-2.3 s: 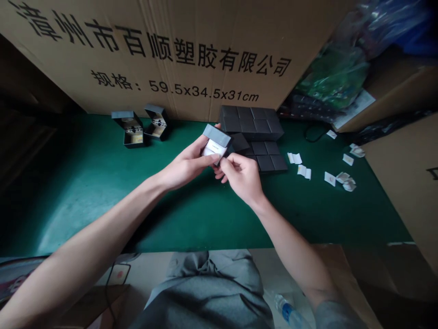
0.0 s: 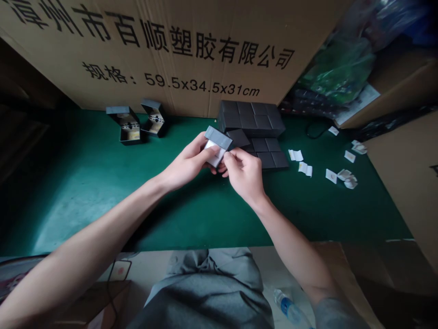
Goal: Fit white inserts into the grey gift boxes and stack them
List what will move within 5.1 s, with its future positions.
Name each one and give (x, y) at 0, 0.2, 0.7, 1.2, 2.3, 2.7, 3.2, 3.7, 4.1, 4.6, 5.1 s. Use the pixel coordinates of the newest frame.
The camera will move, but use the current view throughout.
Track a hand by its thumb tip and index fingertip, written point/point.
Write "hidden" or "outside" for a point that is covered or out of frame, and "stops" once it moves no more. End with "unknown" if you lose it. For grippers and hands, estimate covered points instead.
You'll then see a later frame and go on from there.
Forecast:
grey hinged gift box: (217, 147) (216, 146) (218, 149) (222, 150) (220, 136) (210, 141) (202, 140) (208, 146) (211, 147) (207, 142) (206, 141)
square white insert pad: (331, 175) (331, 175) (331, 175) (331, 175) (331, 175) (331, 175) (332, 184) (332, 189) (295, 171) (240, 144) (235, 143)
left hand: (221, 147)/(221, 147) (219, 143)/(220, 146) (221, 147)/(220, 145) (218, 147)/(224, 143) (225, 156)/(221, 148) (212, 135)/(212, 142) (208, 133)/(207, 138) (214, 140)/(213, 141) (216, 144)/(215, 142) (211, 140)/(210, 139) (211, 139)/(210, 137)
right hand: (224, 152)/(222, 165) (222, 151)/(221, 164) (221, 151)/(220, 159) (223, 149)/(223, 147) (219, 151)/(227, 132) (212, 159)/(220, 134) (310, 148)/(305, 138) (326, 181)/(327, 176) (302, 159)/(297, 155) (241, 141)/(241, 134) (238, 146)/(240, 139)

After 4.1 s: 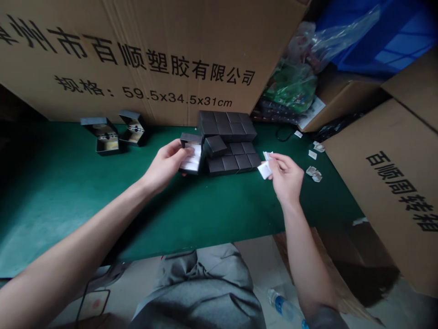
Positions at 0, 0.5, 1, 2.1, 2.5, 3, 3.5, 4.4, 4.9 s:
grey hinged gift box: (191, 154) (187, 149) (186, 148) (204, 160) (203, 160) (203, 162) (198, 165) (196, 168) (199, 173)
square white insert pad: (265, 169) (214, 147) (209, 147) (202, 154) (199, 155) (201, 157) (197, 158) (198, 157) (201, 161)
left hand: (195, 150)/(195, 149) (191, 147)/(190, 146) (191, 146)/(189, 145) (206, 167)/(206, 142) (207, 167)/(207, 145) (209, 171)/(207, 151) (203, 155)/(199, 156) (204, 158)/(197, 164) (207, 169)/(199, 164)
right hand: (270, 159)/(268, 156) (217, 147)/(217, 140) (215, 151)/(217, 144) (212, 161)/(203, 154) (210, 163)/(198, 157) (212, 160)/(201, 155) (205, 170)/(195, 152) (210, 160)/(207, 147) (211, 162)/(206, 152)

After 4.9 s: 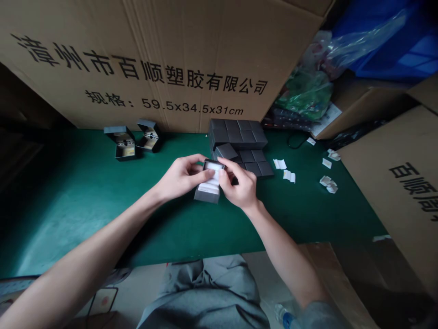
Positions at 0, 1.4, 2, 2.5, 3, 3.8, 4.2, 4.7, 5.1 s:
grey hinged gift box: (210, 181) (205, 168) (208, 174) (209, 176) (209, 179) (223, 169) (219, 172) (213, 173) (212, 174)
square white insert pad: (214, 171) (205, 162) (208, 166) (210, 169) (212, 171) (228, 161) (228, 166) (222, 170) (221, 172)
left hand: (218, 178)/(210, 172) (211, 160)/(205, 159) (212, 165)/(208, 165) (214, 168)/(209, 168) (218, 169)/(213, 168) (212, 173)/(214, 181) (208, 166)/(208, 183) (209, 163)/(201, 182) (210, 164)/(201, 182)
right hand: (223, 170)/(217, 160) (226, 164)/(218, 158) (224, 165)/(216, 158) (227, 164)/(219, 156) (220, 169)/(217, 159) (247, 151)/(219, 160) (234, 157)/(212, 164) (227, 164)/(211, 165) (223, 168)/(209, 165)

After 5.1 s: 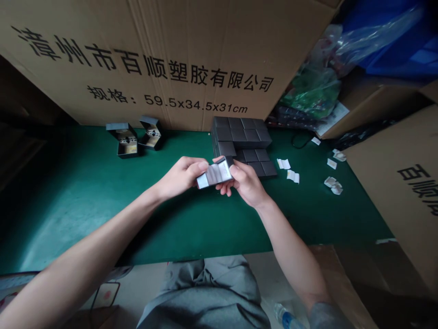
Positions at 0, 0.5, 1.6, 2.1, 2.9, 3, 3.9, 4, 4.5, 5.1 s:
grey hinged gift box: (215, 173) (216, 176) (216, 177) (218, 173) (256, 150) (254, 151) (245, 153) (245, 153) (242, 150) (243, 148)
left hand: (214, 162)/(203, 180) (218, 166)/(206, 182) (219, 169)/(207, 183) (221, 171)/(208, 178) (221, 168)/(220, 169) (219, 166)/(218, 167) (220, 171)/(223, 165) stops
right hand: (226, 166)/(212, 164) (218, 174)/(208, 166) (217, 176)/(207, 167) (218, 175)/(215, 157) (254, 149)/(263, 140) (251, 150)/(259, 141) (245, 158)/(240, 148) (246, 157)/(240, 149) (240, 157)/(239, 150) (236, 160)/(236, 167)

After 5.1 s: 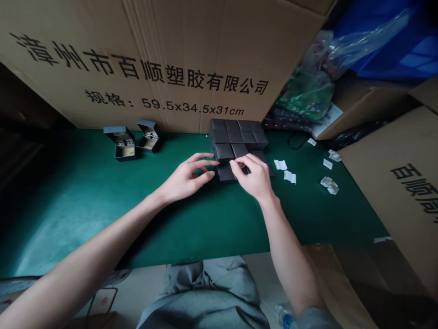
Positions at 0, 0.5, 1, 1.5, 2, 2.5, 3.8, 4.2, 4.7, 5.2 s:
grey hinged gift box: (149, 135) (149, 135) (149, 135) (149, 135) (149, 135) (149, 135) (230, 172) (227, 184) (224, 180) (210, 169)
left hand: (217, 173)/(221, 167) (218, 175)/(222, 166) (218, 175)/(222, 166) (217, 176)/(221, 168) (201, 162)/(206, 162) (180, 155)/(184, 155) (231, 207)/(239, 199) (220, 181)/(218, 154) (215, 175)/(210, 162) (203, 154)/(206, 152)
right hand: (233, 161)/(234, 168) (232, 164)/(230, 168) (231, 165)/(229, 167) (231, 165)/(229, 166) (231, 165)/(228, 167) (232, 165)/(228, 168) (239, 170)/(222, 162) (241, 186)/(214, 155) (292, 140)/(279, 148) (276, 164)/(280, 159)

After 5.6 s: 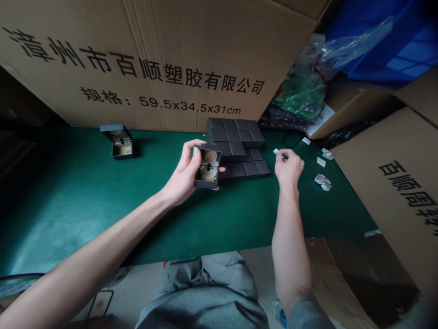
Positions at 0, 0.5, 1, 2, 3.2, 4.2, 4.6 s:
creased white insert strip: (277, 153) (243, 151) (230, 156) (212, 164) (214, 168) (205, 164) (208, 167)
left hand: (201, 147)/(206, 145) (213, 164)/(209, 135) (224, 182)/(213, 135) (221, 180)/(216, 140) (218, 190)/(224, 144) (207, 174)/(211, 138) (214, 178)/(219, 144)
right hand: (279, 154)/(276, 153) (250, 152)/(249, 153) (229, 167)/(231, 164) (218, 169)/(217, 164) (216, 172)/(211, 174) (221, 172)/(211, 173) (218, 169)/(213, 164)

